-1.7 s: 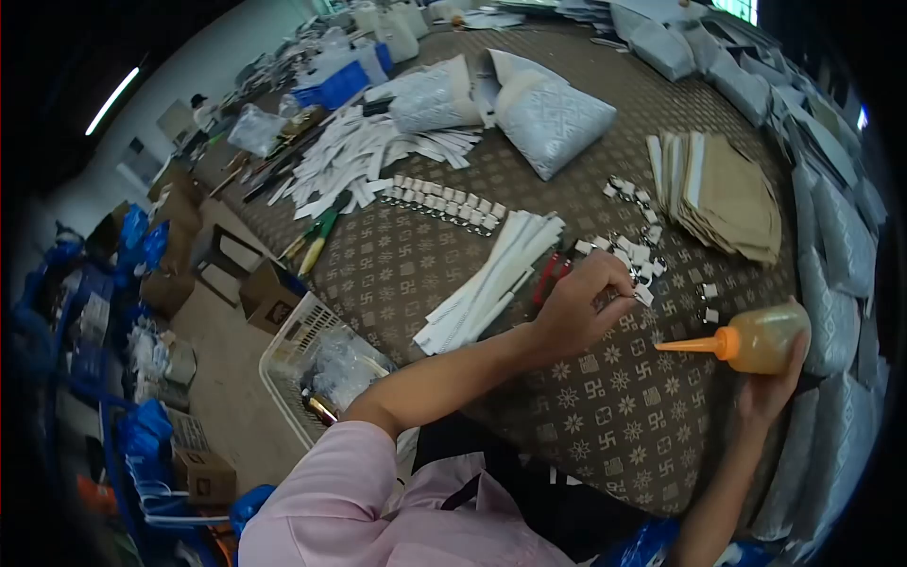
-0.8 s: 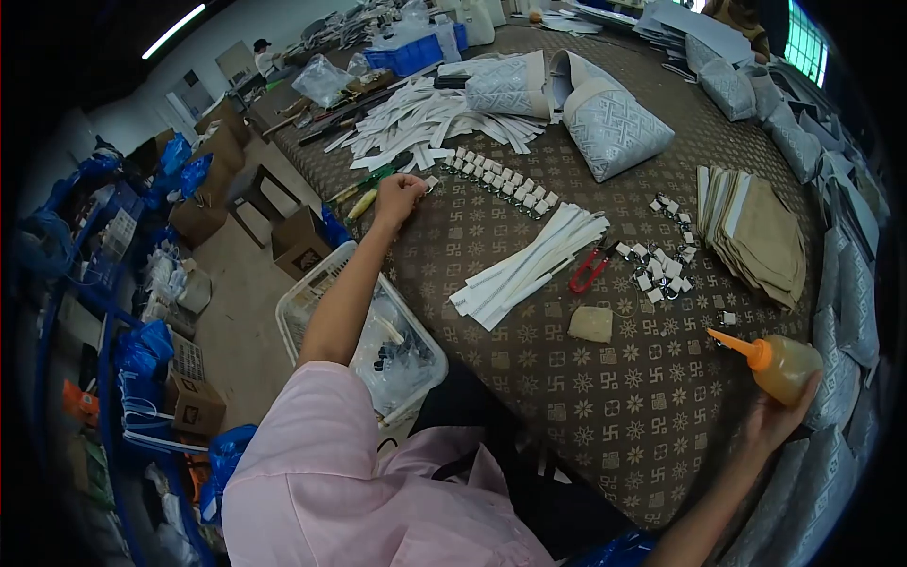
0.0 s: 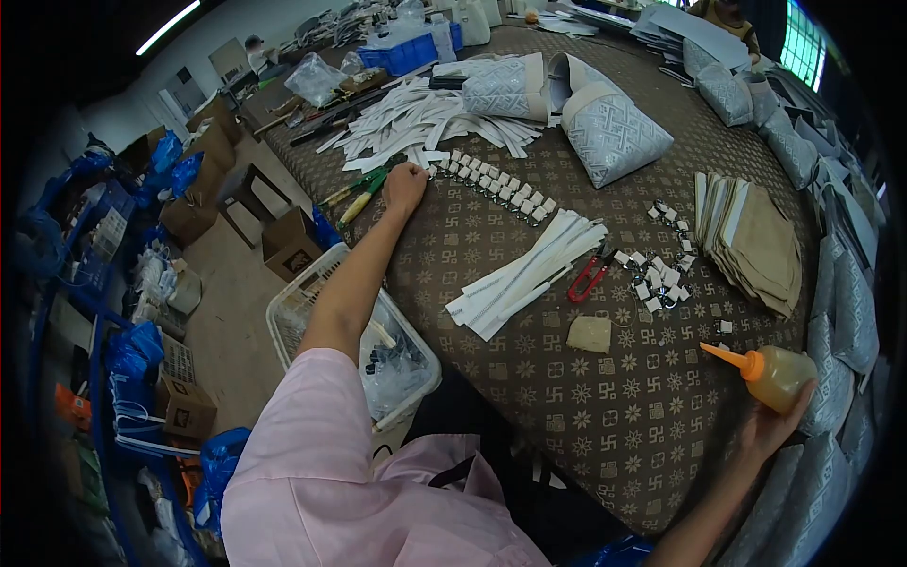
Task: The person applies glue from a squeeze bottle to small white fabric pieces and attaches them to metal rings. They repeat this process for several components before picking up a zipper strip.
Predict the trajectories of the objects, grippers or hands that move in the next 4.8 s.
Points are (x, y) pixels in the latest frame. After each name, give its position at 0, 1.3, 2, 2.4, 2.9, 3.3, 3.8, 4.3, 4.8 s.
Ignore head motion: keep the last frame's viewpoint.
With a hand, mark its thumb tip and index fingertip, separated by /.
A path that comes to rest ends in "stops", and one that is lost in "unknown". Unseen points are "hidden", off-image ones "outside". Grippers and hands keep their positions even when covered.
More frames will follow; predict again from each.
glue squeeze bottle with orange nozzle: (775, 377) (783, 377) (783, 378) (775, 383) (775, 391) (767, 389) (760, 388) (769, 383) (769, 380)
white fabric tab on metal ring: hidden hidden (656, 364) (647, 357) (655, 337) (654, 339) (653, 340) (665, 331) (672, 325)
left hand: (426, 172)/(419, 176) (637, 293)/(648, 280) (651, 373)/(664, 362) (645, 352)/(647, 342) (654, 328)/(649, 328) (654, 328)/(648, 331) (651, 330)/(649, 330) (661, 326)/(659, 317) (656, 325)/(658, 312)

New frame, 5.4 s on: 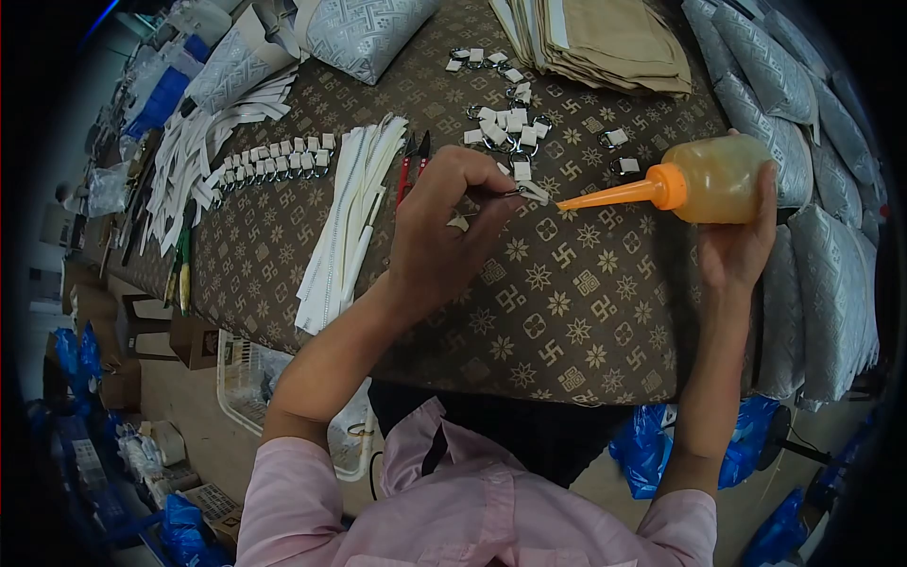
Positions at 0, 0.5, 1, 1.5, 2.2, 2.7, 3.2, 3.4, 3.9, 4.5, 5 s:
glue squeeze bottle with orange nozzle: (711, 181) (712, 180) (711, 180) (717, 180) (737, 194) (731, 193) (713, 197) (712, 183) (720, 172) stops
white fabric tab on metal ring: (531, 191) (530, 189) (530, 188) (529, 188) (538, 207) (532, 199) (525, 192) (400, 121) (208, 217) (223, 216) (242, 208)
right hand: (772, 168)/(735, 139) (768, 167)/(728, 140) (770, 169)/(731, 141) (767, 168)/(730, 142) (801, 193)/(769, 145) (798, 191)/(768, 145) (785, 185)/(744, 135) (769, 173)/(727, 134) stops

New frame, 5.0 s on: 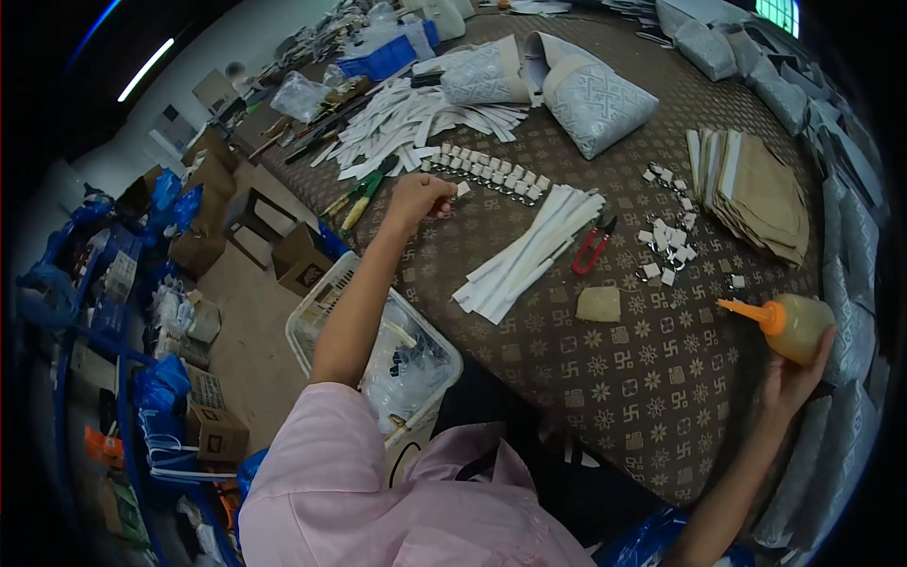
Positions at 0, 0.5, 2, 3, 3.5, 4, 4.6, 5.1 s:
glue squeeze bottle with orange nozzle: (795, 326) (781, 344) (772, 317) (769, 319) (769, 320) (789, 322) (813, 328) (807, 326)
white fabric tab on metal ring: (462, 189) (617, 313) (433, 177) (436, 170) (435, 169) (427, 165) stops
pile of white tabs on metal rings: (667, 237) (667, 237) (667, 237) (667, 237) (667, 237) (667, 237) (667, 245) (669, 330)
left hand: (455, 189)/(450, 197) (616, 305)/(622, 286) (428, 179)/(429, 180) (432, 178)/(429, 179) (431, 175)/(427, 177) (602, 202)/(599, 189) (697, 238)/(702, 213) (684, 353)/(705, 330)
right hand: (829, 333)/(815, 305) (829, 355)/(826, 308) (805, 316)/(789, 301) (804, 315)/(789, 300) (804, 316)/(790, 298) (823, 324)/(809, 307) (842, 342)/(828, 322) (838, 337)/(824, 318)

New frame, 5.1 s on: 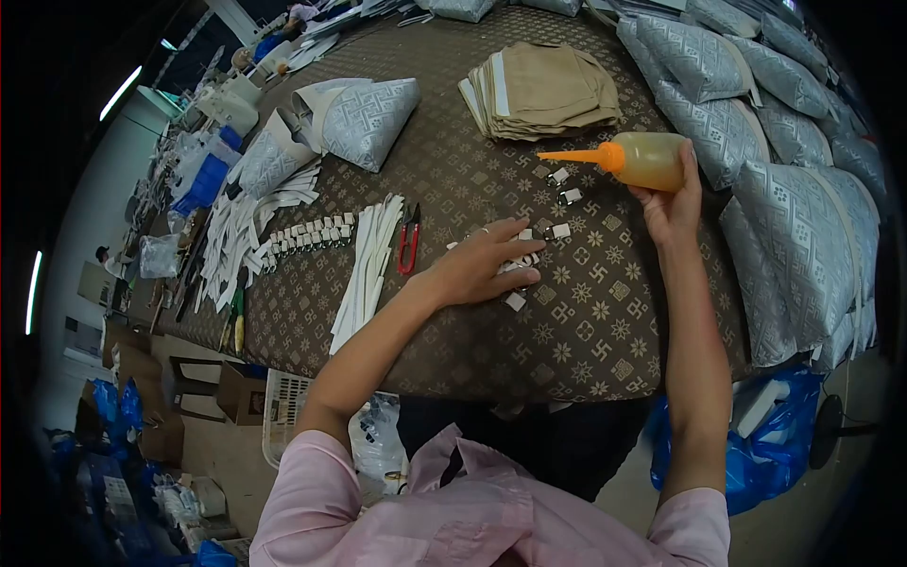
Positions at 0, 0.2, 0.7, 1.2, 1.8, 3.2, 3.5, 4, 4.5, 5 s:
glue squeeze bottle with orange nozzle: (646, 160) (646, 160) (657, 156) (646, 161) (634, 168) (571, 213) (590, 197) (598, 187) (594, 188) (591, 192)
white fabric tab on metal ring: hidden (560, 230) (487, 233) (416, 286) (414, 280) (461, 275) (460, 271) (461, 244) (450, 243) (450, 242)
pile of white tabs on metal rings: (513, 262) (493, 268) stops
left hand: (529, 273)/(539, 240) (546, 244)/(546, 230) (489, 247)/(490, 237) (414, 292)/(414, 290) (408, 288)/(407, 286) (451, 272)/(458, 267) (451, 270)/(458, 263) (446, 252)/(437, 244) (443, 257)/(428, 250) (440, 255)/(427, 251)
right hand: (687, 143)/(663, 140) (688, 143)/(663, 140) (694, 146)/(670, 138) (681, 144)/(656, 139) (676, 147)/(650, 130) (592, 184)/(603, 136) (621, 162)/(610, 137) (633, 153)/(615, 145) (631, 155)/(612, 148) (626, 156)/(609, 142)

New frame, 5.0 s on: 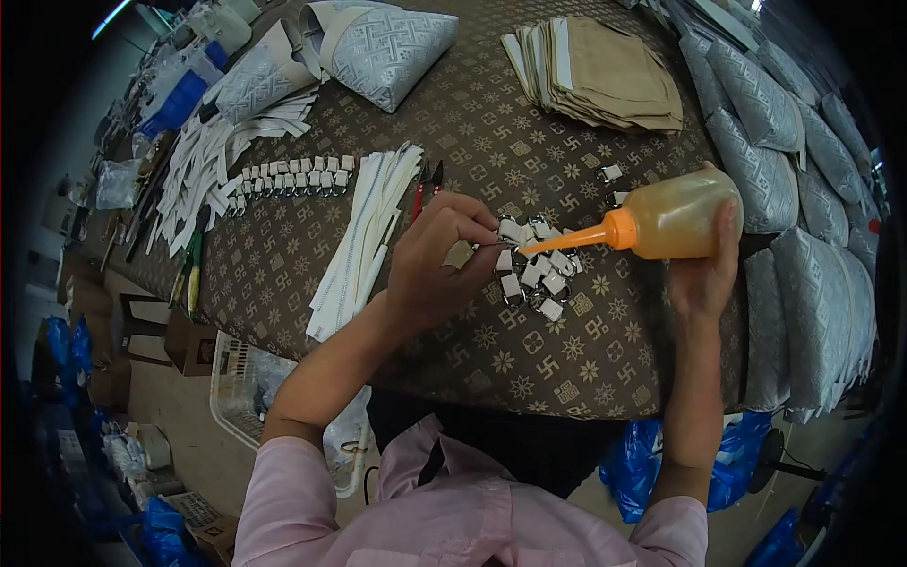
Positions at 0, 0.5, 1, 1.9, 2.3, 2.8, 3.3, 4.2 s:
glue squeeze bottle with orange nozzle: (676, 217) (700, 199) stops
white fabric tab on metal ring: (510, 231) (334, 172) (252, 206) (249, 203) (241, 203) stops
left hand: (492, 245)/(484, 240) (327, 186)/(313, 186) (244, 214)/(243, 218) (248, 214)/(248, 214) (269, 215)/(266, 211) (561, 313)/(557, 280) (553, 286)/(561, 262) (438, 278)/(446, 265)
right hand: (733, 201)/(703, 169) (743, 195)/(710, 167) (749, 193)/(719, 173) (749, 194)/(720, 171) (752, 199)/(728, 178) (749, 197)/(725, 176) stops

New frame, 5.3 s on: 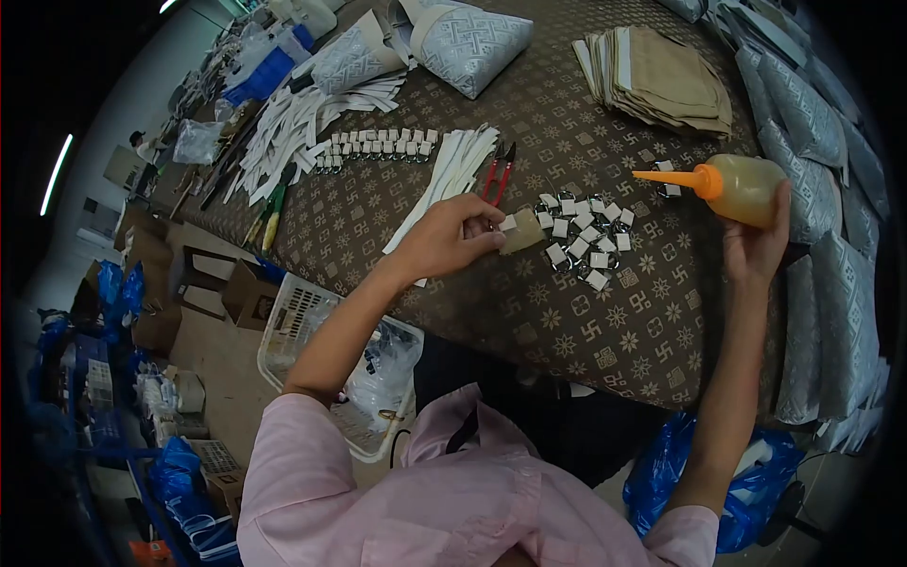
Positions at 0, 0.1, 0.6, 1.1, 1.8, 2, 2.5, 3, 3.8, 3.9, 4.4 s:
glue squeeze bottle with orange nozzle: (741, 190) (741, 189) (738, 199) (700, 210) (701, 211) (713, 196) (707, 192) (706, 192) (729, 193) (733, 192) (724, 191)
white fabric tab on metal ring: (507, 223) (507, 221) (560, 203) (551, 223) (549, 221) (570, 203) (559, 181) (559, 183) (414, 150) (374, 163) (335, 168)
left hand: (495, 233)/(499, 222) (501, 226)/(500, 215) (556, 194)/(560, 191) (550, 212)/(557, 204) (545, 210)/(553, 199) (556, 203)/(557, 188) (547, 193)/(536, 181) (548, 195)/(537, 184) (409, 153)/(401, 151) (369, 166)/(365, 167) (343, 170)/(340, 175)
right hand: (784, 185)/(762, 169) (783, 185)/(762, 168) (787, 196)/(775, 157) (745, 210)/(753, 159) (748, 195)/(737, 155) (759, 180)/(740, 158) (753, 179)/(728, 167) (752, 180)/(730, 167) (769, 187)/(742, 164) (773, 187)/(747, 165) (766, 184)/(742, 164)

